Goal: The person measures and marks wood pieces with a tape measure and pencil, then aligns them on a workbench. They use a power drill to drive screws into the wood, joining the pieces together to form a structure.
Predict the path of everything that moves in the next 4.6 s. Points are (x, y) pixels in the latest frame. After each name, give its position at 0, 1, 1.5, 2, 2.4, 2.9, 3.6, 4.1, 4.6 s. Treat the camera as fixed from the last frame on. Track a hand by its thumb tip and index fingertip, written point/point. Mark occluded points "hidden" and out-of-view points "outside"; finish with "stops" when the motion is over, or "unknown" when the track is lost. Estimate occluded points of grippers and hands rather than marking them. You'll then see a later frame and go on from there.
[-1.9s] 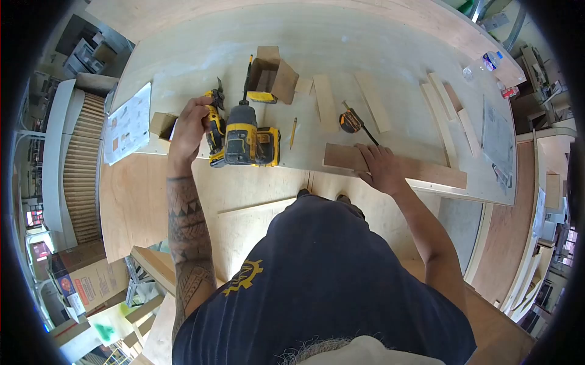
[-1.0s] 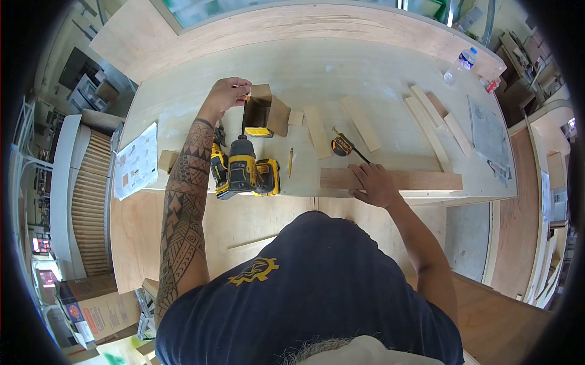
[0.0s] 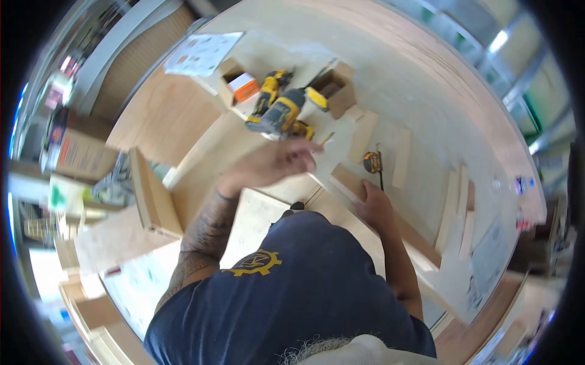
long reddish plywood plank: (386, 214) (196, 217) (224, 223) (449, 222) (465, 234) (463, 207) (456, 189) (418, 211) (420, 200)
long pale plywood plank: hidden (192, 222) (212, 213) (297, 199) (395, 165) (398, 106) (396, 96) (401, 110) (401, 110)
short pale wood piece: (463, 190) (463, 190) (463, 190) (463, 190) (463, 190) hidden hidden (396, 214) (381, 220)
left hand: (312, 164)/(320, 150) (230, 267)/(224, 243) (223, 265)/(225, 255) (281, 242)/(277, 218) (375, 190)/(372, 163) (375, 117)/(378, 93) (377, 107)/(372, 87) (392, 211)/(403, 196) (375, 218)/(384, 206)
right hand: (357, 202)/(363, 181) (198, 182)/(199, 168) (217, 245)/(218, 237) (437, 231)/(443, 224) (461, 230)/(473, 235) (458, 206)/(472, 203) (451, 215)/(465, 206) (420, 233)/(430, 219) (399, 207)/(415, 185)

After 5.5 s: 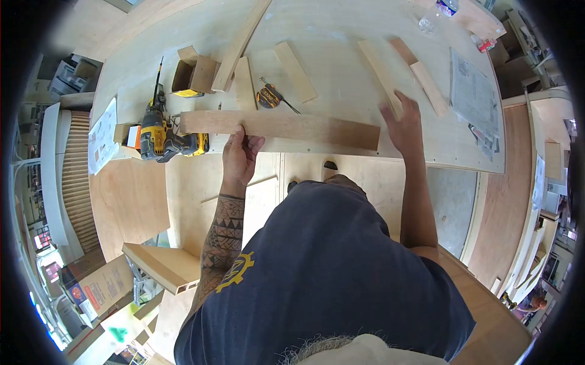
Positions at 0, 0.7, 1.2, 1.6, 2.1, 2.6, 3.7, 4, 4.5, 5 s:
long reddish plywood plank: (282, 125) (291, 43) (302, 46) (299, 50) stops
short pale wood piece: (244, 84) (244, 84) (244, 84) (240, 87) (268, 98) (311, 121) (304, 117) (315, 119) (320, 119) (343, 116)
short pale wood piece: (295, 72) (295, 72) (295, 72) (298, 77) (321, 81) (320, 121) (431, 89) stops
short pale wood piece: hidden (350, 112) (367, 95) (367, 95) (367, 95) (367, 95) (344, 99) (325, 118) (331, 119) (353, 116)
left hand: (237, 126)/(246, 123) (257, 43)/(266, 43) (264, 66)/(254, 59) (245, 91)/(231, 81) (271, 105)/(265, 85) (322, 133)/(316, 109) (312, 132)/(307, 104) (319, 137)/(316, 107) (322, 139)/(314, 101) (280, 100)/(259, 89)
right hand: (380, 103)/(395, 87) (371, 124)/(374, 116) (325, 93)/(331, 79) (300, 83)/(308, 68) (331, 98)/(322, 97) (326, 132)/(323, 108) (341, 116)/(345, 94) (326, 132)/(325, 109) (322, 134)/(323, 112) (340, 111)/(359, 104)

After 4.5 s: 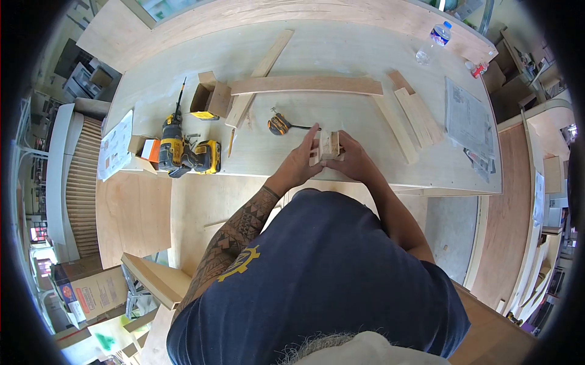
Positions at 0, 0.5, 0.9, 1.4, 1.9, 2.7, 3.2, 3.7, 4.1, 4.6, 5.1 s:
short pale wood piece: (324, 145) (345, 144) (338, 136) hidden hidden hidden hidden hidden hidden (320, 141) (329, 123)
short pale wood piece: (335, 145) (354, 144) (344, 137) (338, 138) (338, 137) (330, 140) (331, 140) (329, 140) (329, 139) (325, 134) (362, 103)
orange and black tape measure: (279, 125) (277, 124) (280, 141) (301, 160) (285, 191) (300, 190) (297, 192) (296, 196) (292, 200) (257, 163) (244, 148)
left hand: (326, 164)/(319, 129) (289, 128)/(270, 117) (290, 145)/(283, 134) (305, 155)/(307, 148) (282, 177)/(294, 178) (297, 175)/(307, 179) (296, 177)/(304, 180) (294, 184)/(302, 187) (288, 188)/(298, 191) (263, 161)/(256, 148) (254, 154)/(247, 135)
right hand: (326, 159)/(327, 139) (342, 140)/(360, 134) (329, 130)/(351, 121) (320, 126)/(320, 128) (338, 131)/(348, 127) (327, 131)/(335, 130) (327, 132)/(336, 131) (325, 130)/(335, 129) (325, 130)/(335, 129) (313, 138)/(339, 126) (362, 114)/(374, 93)

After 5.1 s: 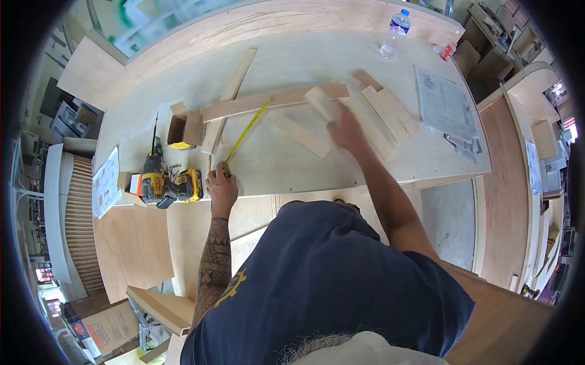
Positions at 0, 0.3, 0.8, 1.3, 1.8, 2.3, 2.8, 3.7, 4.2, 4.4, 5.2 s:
short pale wood piece: (327, 109) (376, 84) (362, 65) (286, 110) (266, 153) (271, 170) (279, 169) (281, 172) (270, 175) (273, 175) hidden
short reddish wood piece: (367, 81) (367, 81) (342, 99) (303, 129) (276, 172) (238, 187) (274, 158) (276, 160) (265, 164) stops
orange and black tape measure: (222, 172) (220, 172) (229, 179) (225, 168) (222, 156) stops
left hand: (232, 176)/(222, 159) (231, 171)/(218, 157) (241, 176)/(227, 163) (247, 142)/(231, 123) (251, 168)/(249, 161) (204, 193)/(204, 186) (238, 166)/(239, 162) (246, 175)/(236, 175) (241, 188)/(236, 190) (242, 189)/(238, 191) (244, 195)/(236, 191)
right hand: (329, 120)/(338, 97) (372, 83)/(385, 72) (361, 72)/(369, 63) (292, 125)/(289, 121) (255, 167)/(261, 161) (276, 179)/(275, 165) (307, 161)/(308, 146) (300, 152)/(303, 150) (294, 150)/(294, 146) (295, 151)/(294, 147) (297, 154)/(292, 146)

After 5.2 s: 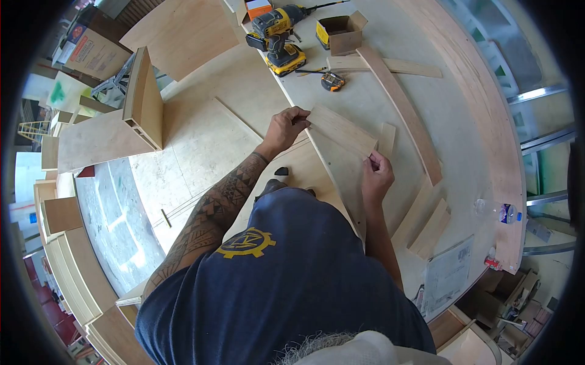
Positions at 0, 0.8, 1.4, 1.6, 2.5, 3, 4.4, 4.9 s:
long reddish plywood plank: (405, 109) (405, 109) (405, 109) (405, 109) (405, 109) (400, 105) (382, 134) (376, 145)
short pale wood piece: hidden hidden hidden hidden (324, 118) (358, 144) (376, 182) (372, 190)
short reddish wood piece: (343, 131) (341, 130) (337, 130) (337, 129) (406, 172) (412, 191) stops
left hand: (307, 121)/(306, 111) (307, 119)/(307, 111) (306, 121)/(306, 113) (306, 122)/(306, 113) (295, 111)/(292, 103) (339, 121)/(343, 113) (381, 146)/(376, 149) (373, 148)/(368, 152)
right hand: (367, 158)/(373, 150) (366, 157)/(373, 151) (366, 158)/(375, 149) (365, 158)/(374, 149) (427, 200)/(430, 196) (426, 165)/(442, 156) (388, 200)/(400, 196) (388, 220)/(390, 222)

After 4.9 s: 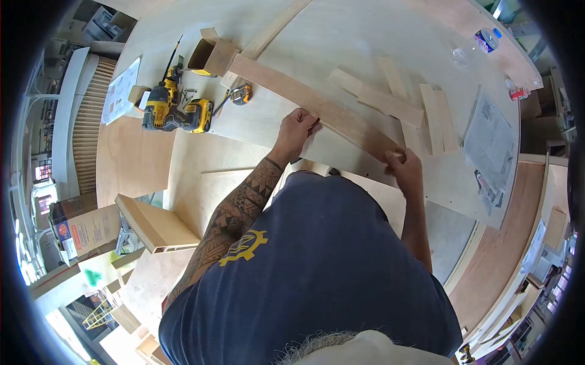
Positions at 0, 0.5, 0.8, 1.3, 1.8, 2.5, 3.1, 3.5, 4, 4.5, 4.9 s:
long reddish plywood plank: (317, 103) (311, 93) (313, 93) (312, 94) (311, 96) (304, 95) (304, 94) (305, 94) (311, 95) (313, 99) (317, 99)
short pale wood piece: (349, 141) (337, 127) (339, 130) (338, 129) (338, 129) hidden hidden hidden (337, 130) (348, 136) (348, 137)
left hand: (315, 110)/(315, 116) (306, 96)/(307, 100) (306, 96)/(307, 96) (304, 97)/(304, 99) (304, 97)/(303, 97) (305, 97)/(305, 96) (306, 97)/(304, 96) (305, 97)/(304, 99) (307, 113)/(306, 102) (325, 119)/(336, 111) (325, 119)/(334, 112)
right hand: (387, 152)/(393, 149) (376, 142)/(373, 144) (379, 145)/(373, 147) (376, 143)/(372, 145) (377, 143)/(373, 146) (374, 145)/(373, 146) (374, 145)/(373, 147) (374, 145)/(372, 147) (374, 147)/(373, 147) (372, 151)/(374, 148) (370, 152)/(373, 151)

